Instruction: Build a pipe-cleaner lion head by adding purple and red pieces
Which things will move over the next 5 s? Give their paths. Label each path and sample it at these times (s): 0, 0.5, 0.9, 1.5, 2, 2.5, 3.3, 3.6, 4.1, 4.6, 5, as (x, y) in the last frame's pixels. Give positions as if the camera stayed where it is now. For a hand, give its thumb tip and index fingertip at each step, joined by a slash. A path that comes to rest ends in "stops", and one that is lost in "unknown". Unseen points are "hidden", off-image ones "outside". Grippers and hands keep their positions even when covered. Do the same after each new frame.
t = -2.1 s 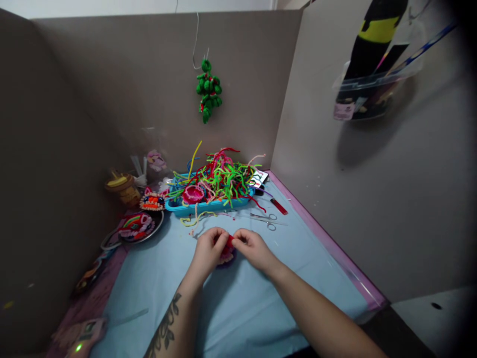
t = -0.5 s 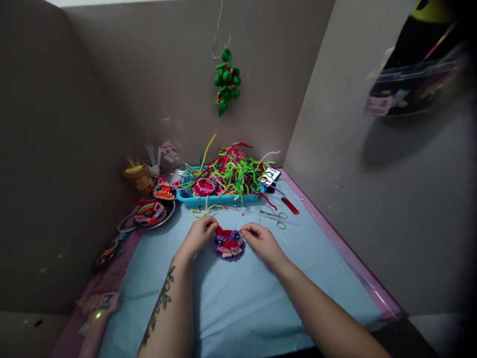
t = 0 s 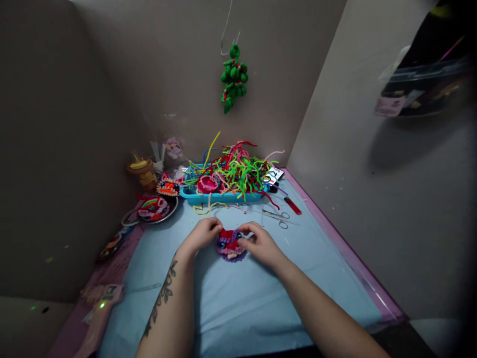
left hand: (222, 227)/(222, 233) (224, 229)/(223, 235) (223, 232)/(223, 237) (225, 232)/(227, 235) (224, 236)/(225, 239) (221, 225)/(222, 235) (209, 222)/(215, 221) (223, 232)/(225, 234) (221, 233)/(220, 238) (223, 238)/(223, 242) (222, 232)/(224, 233)
right hand: (239, 241)/(237, 231) (229, 257)/(231, 223) (227, 256)/(230, 225) (228, 254)/(232, 224) (228, 253)/(232, 224) (229, 253)/(232, 224) (234, 271)/(232, 225) (232, 264)/(233, 224) (226, 262)/(233, 224) stops

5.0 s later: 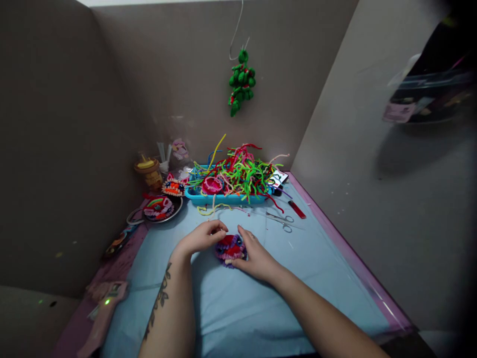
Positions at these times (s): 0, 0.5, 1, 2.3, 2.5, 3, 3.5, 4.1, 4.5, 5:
small red pipe-cleaner ear: (223, 239) (223, 238) (220, 236) (220, 228) stops
long red pipe cleaner: hidden hidden hidden hidden hidden hidden (244, 154) (245, 128) (240, 124) (244, 266)
short red pipe cleaner: hidden hidden hidden hidden hidden hidden hidden hidden (211, 148) (196, 214)
left hand: (227, 232)/(228, 234) (226, 236)/(224, 236) (218, 225)/(221, 230) (208, 226)/(211, 223) (209, 217)/(207, 213) (204, 212)/(201, 203) (204, 208)/(200, 202) (200, 207)/(203, 204) (207, 207)/(209, 206) (248, 231)/(251, 228)
right hand: (230, 263)/(237, 226) (229, 263)/(237, 227) (229, 262)/(237, 226) (250, 235)/(251, 213) (279, 205)/(283, 188) (263, 194)/(264, 188) (250, 160)/(247, 159) (252, 124)/(253, 127) (266, 134)/(265, 145) (243, 230)/(245, 239)

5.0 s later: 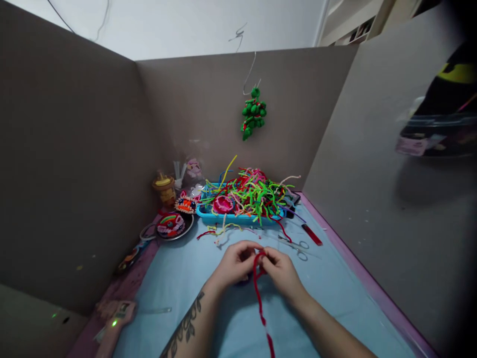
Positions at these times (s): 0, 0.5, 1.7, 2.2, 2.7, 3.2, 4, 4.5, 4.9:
long red pipe cleaner: (259, 296) (260, 310) (248, 303) (247, 297) (242, 297) (241, 293) (251, 303) (242, 297) (249, 304)
left hand: (262, 256)/(264, 253) (268, 265)/(262, 258) (251, 239)/(247, 252) (250, 239)/(245, 250) (251, 239)/(248, 251) (259, 249)/(259, 247) (268, 257)/(262, 251) (265, 256)/(261, 243) (259, 249)/(257, 249)
right hand: (257, 255)/(259, 265) (261, 266)/(260, 257) (261, 271)/(249, 264) (267, 255)/(265, 260) (263, 258)/(268, 260) (266, 260)/(268, 257) (269, 255)/(275, 256) (269, 258)/(270, 256) (265, 265)/(258, 261)

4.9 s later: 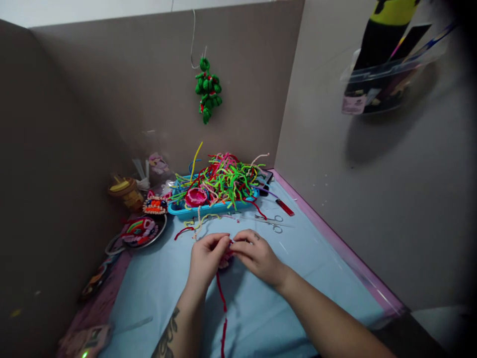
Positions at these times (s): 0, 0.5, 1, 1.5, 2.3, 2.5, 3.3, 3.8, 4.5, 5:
long red pipe cleaner: (223, 296) (213, 294) (211, 298) (215, 301) (220, 297) (219, 298) (233, 246) (235, 291) (239, 289) (231, 293)
left hand: (229, 238)/(230, 238) (232, 240)/(234, 244) (232, 242)/(235, 243) (232, 242)/(233, 251) (237, 243)/(238, 250) (238, 244)/(239, 250) (236, 247)/(239, 251) (243, 249)/(244, 251) (245, 246)/(245, 252) (242, 250)/(241, 258)
right hand: (237, 252)/(229, 250) (241, 248)/(236, 252) (241, 244)/(235, 246) (239, 247)/(233, 243) (240, 243)/(237, 239) (240, 242)/(239, 244) (241, 242)/(237, 245) (244, 237)/(245, 238) (243, 234)/(242, 237) (243, 243)/(236, 233)

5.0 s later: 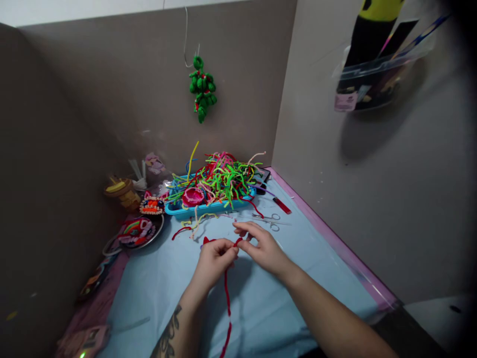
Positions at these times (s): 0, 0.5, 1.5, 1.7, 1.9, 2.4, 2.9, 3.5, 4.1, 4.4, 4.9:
long red pipe cleaner: (227, 291) (223, 309) (214, 301) (234, 242) (232, 284) (237, 275) (228, 278) (227, 273) (222, 273) (234, 242) (231, 242)
left hand: (238, 248)/(237, 256) (234, 249)/(238, 251) (232, 246)/(236, 246) (235, 245)/(235, 246) (236, 245)/(235, 245) (239, 244)/(240, 242) (235, 246)/(235, 255) (234, 245)/(237, 241) (232, 244)/(235, 243) (232, 244)/(233, 248) (228, 245)/(231, 249)
right hand: (239, 241)/(232, 231) (237, 248)/(229, 245) (238, 241)/(235, 246) (237, 237)/(238, 244) (237, 236)/(238, 242) (238, 236)/(238, 238) (235, 242)/(231, 237) (238, 235)/(241, 241) (237, 236)/(240, 242) (237, 236)/(239, 242) (234, 247)/(227, 238)

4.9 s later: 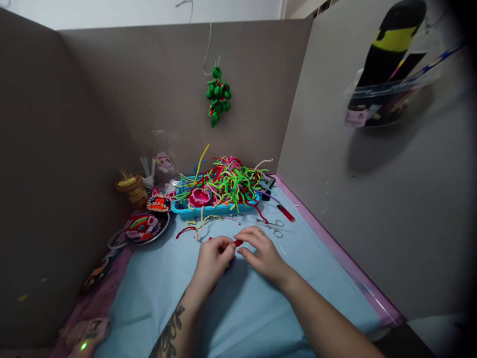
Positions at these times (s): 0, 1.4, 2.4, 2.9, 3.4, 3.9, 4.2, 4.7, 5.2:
left hand: (235, 245)/(237, 250) (244, 247)/(247, 245) (245, 249)/(245, 253) (241, 246)/(244, 247) (243, 244)/(244, 251) (246, 247)/(244, 257) stops
right hand: (241, 247)/(235, 238) (249, 238)/(251, 240) (243, 241)/(245, 245) (243, 241)/(243, 245) (242, 237)/(242, 242) (248, 238)/(245, 242) (247, 237)/(246, 243) (247, 236)/(244, 243) (247, 238)/(243, 246)

